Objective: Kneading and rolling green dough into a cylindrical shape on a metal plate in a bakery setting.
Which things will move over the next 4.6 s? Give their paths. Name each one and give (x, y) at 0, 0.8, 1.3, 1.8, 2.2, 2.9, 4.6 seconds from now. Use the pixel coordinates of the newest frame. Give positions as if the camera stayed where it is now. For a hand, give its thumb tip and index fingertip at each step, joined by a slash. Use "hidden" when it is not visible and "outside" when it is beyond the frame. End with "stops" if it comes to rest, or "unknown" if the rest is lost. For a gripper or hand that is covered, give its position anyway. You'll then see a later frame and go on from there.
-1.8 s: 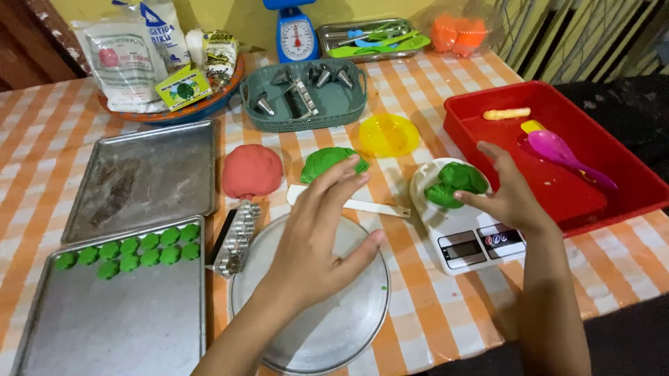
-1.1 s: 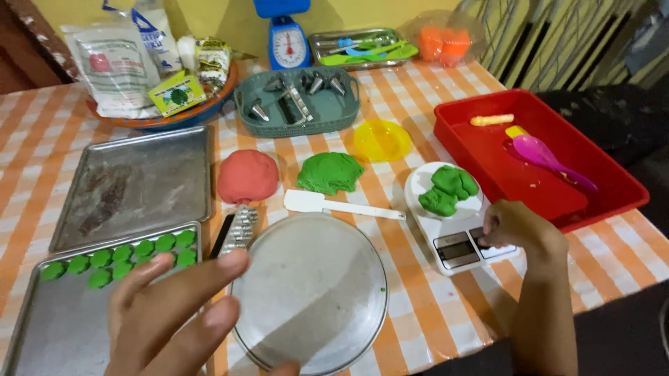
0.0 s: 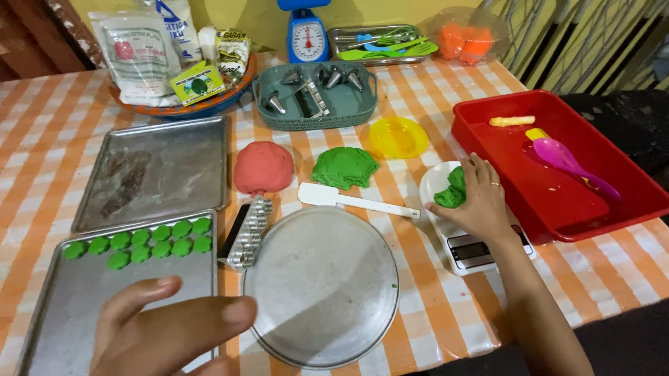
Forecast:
green dough portion: (455, 189) (425, 182) (303, 197) (332, 225) (386, 248) (309, 235) (367, 236)
left hand: (210, 337)/(246, 302) (348, 191)/(351, 164) (261, 165)/(281, 175) (264, 183)/(319, 178) (361, 242)/(359, 182) (292, 232)/(303, 232) (325, 175)/(379, 190)
right hand: (427, 206)/(462, 157) (434, 155)/(422, 177) (335, 271)/(305, 188) (315, 273)/(303, 224) (396, 204)/(385, 237) (348, 236)/(305, 192) (382, 280)/(389, 237)

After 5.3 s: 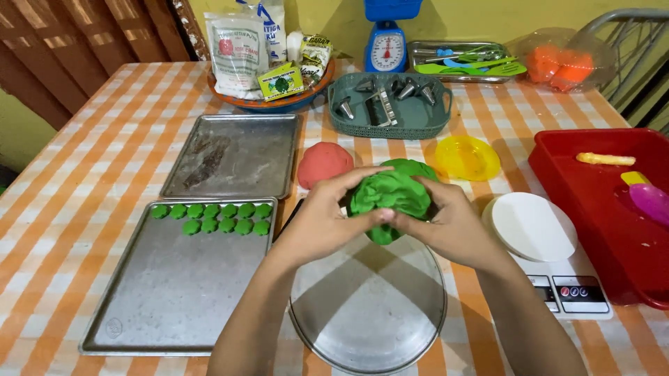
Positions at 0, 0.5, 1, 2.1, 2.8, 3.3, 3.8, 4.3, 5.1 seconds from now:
green dough portion: (389, 204) (392, 193) (393, 216) (495, 217) (412, 272) (425, 292) (382, 246) (434, 229) (441, 223)
left hand: (391, 216)/(395, 165) (384, 191)/(379, 169) (370, 165)/(418, 168) (459, 292)/(450, 199) (408, 238)/(400, 280) (426, 249)/(466, 258) (363, 218)/(368, 227) (460, 266)/(422, 197) (450, 270)/(417, 216)
right hand: (386, 218)/(385, 194) (396, 191)/(395, 174) (391, 206)/(393, 175) (499, 238)/(501, 201) (441, 356)/(446, 284) (437, 367)/(434, 346) (401, 286)/(407, 208) (484, 185)/(442, 222) (485, 199)/(463, 218)

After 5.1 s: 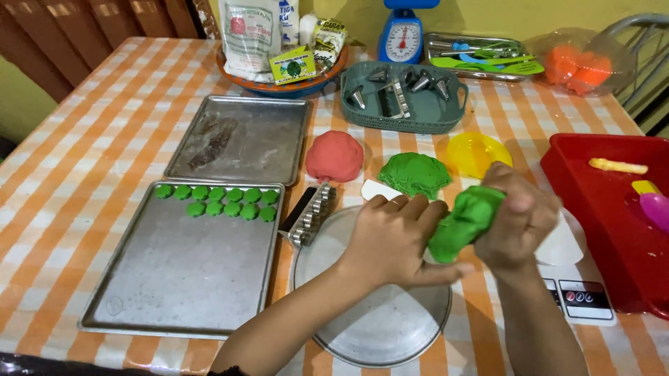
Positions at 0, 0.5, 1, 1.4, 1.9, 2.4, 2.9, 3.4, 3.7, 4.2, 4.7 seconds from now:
green dough portion: (464, 221) (462, 226) (451, 221) (432, 221) (413, 197) (423, 196) (436, 226) (433, 239) (444, 213) (431, 254) (434, 236)
left hand: (472, 270)/(438, 212) (469, 250)/(431, 230) (458, 231)/(436, 230) (458, 256)/(422, 225) (431, 231)/(439, 220) (427, 207)/(413, 182) (441, 227)/(425, 222) (439, 224)/(415, 236) (444, 229)/(415, 225) (450, 241)/(424, 242) (451, 228)/(424, 225)
right hand: (517, 199)/(486, 218) (539, 213)/(472, 194) (514, 181)/(476, 222) (519, 191)/(453, 211) (444, 240)/(435, 205) (454, 216)/(430, 180) (465, 173)/(459, 220) (479, 183)/(451, 225) (452, 200)/(458, 192) (459, 199)/(455, 241) (476, 188)/(450, 220)

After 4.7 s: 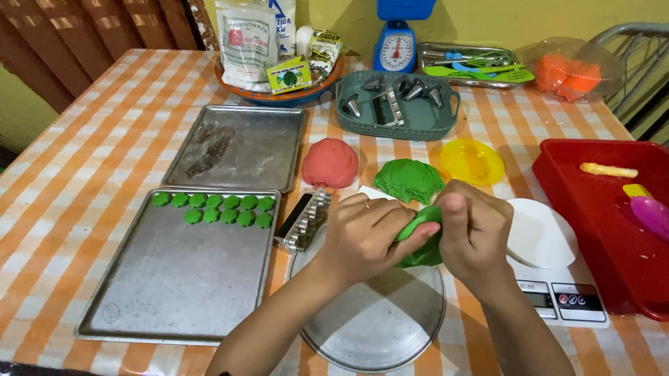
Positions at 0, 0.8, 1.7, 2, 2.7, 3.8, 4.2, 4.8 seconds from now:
green dough portion: (421, 237) (421, 217) (444, 220) (450, 213) (464, 231) (431, 220) (430, 217) (393, 237)
left hand: (437, 229)/(412, 227) (428, 221)/(397, 229) (434, 253)/(387, 255) (441, 249)/(408, 235) (449, 245)/(416, 241) (433, 218)/(398, 221) (429, 212)/(396, 212) (384, 240)/(371, 188)
right hand: (458, 190)/(437, 221) (446, 196)/(432, 206) (424, 235)/(464, 192) (437, 222)/(464, 182) (494, 221)/(472, 215) (494, 177)/(449, 199) (502, 167)/(455, 204) (413, 193)/(426, 228)

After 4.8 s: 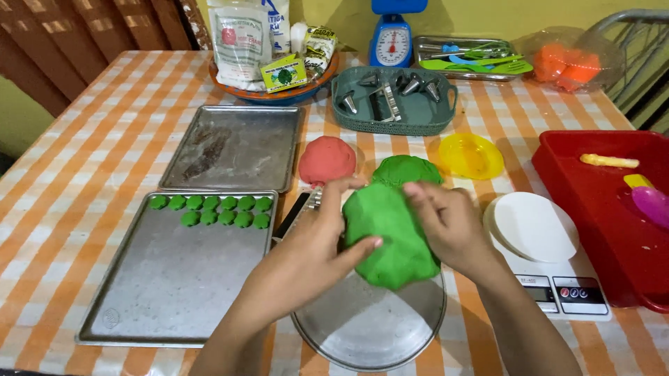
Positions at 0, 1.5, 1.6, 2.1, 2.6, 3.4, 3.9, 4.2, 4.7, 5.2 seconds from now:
green dough portion: (390, 236) (363, 292) (367, 294) (363, 280) (367, 283) (360, 285) (359, 287) (362, 291) (364, 286) (362, 284)
left hand: (380, 240)/(367, 187) (383, 284)/(374, 250) (387, 287)/(379, 253) (422, 279)/(434, 253) (393, 252)/(387, 242) (325, 231)/(331, 223) (328, 238)/(333, 229) (335, 246)/(325, 221) (342, 274)/(327, 239) (344, 270)/(332, 240)
right hand: (410, 191)/(423, 226) (348, 259)/(354, 249) (349, 261)/(357, 250) (435, 214)/(434, 205) (436, 206)/(440, 199) (340, 254)/(350, 225) (338, 261)/(335, 235) (339, 275)/(329, 247) (308, 266)/(291, 231) (345, 205)/(335, 195)

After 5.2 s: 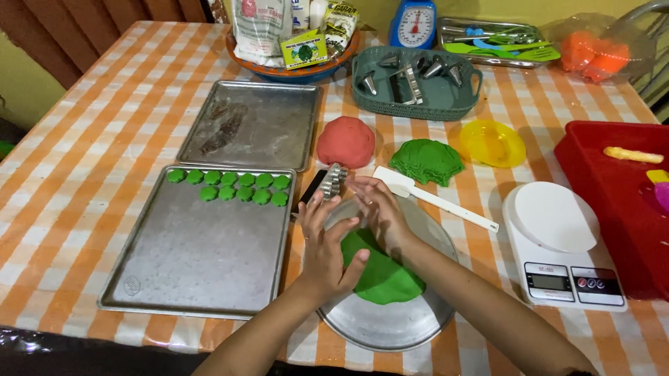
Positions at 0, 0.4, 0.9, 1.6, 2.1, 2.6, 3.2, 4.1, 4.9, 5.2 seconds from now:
green dough portion: (383, 266) (387, 267) (387, 268) (384, 272) (379, 286) (391, 264) (387, 280) (389, 283) (391, 276) (386, 276)
round metal plate: (382, 272) (382, 272) (382, 272) (383, 275) (379, 287) stops
left hand: (368, 251)/(357, 221) (379, 254)/(376, 228) (375, 246)/(375, 220) (384, 272)/(374, 230) (371, 274)/(374, 248) (374, 248)/(374, 230) (353, 232)/(360, 225) (397, 267)/(403, 247) (461, 304)/(468, 305) (454, 305)/(468, 302)
right hand: (367, 188)/(356, 177) (378, 217)/(373, 201) (394, 207)/(394, 191) (399, 291)/(400, 236) (392, 292)/(389, 255) (407, 254)/(398, 242) (403, 245)/(388, 233) (370, 249)/(371, 223) (411, 221)/(406, 202) (408, 223)/(407, 205)

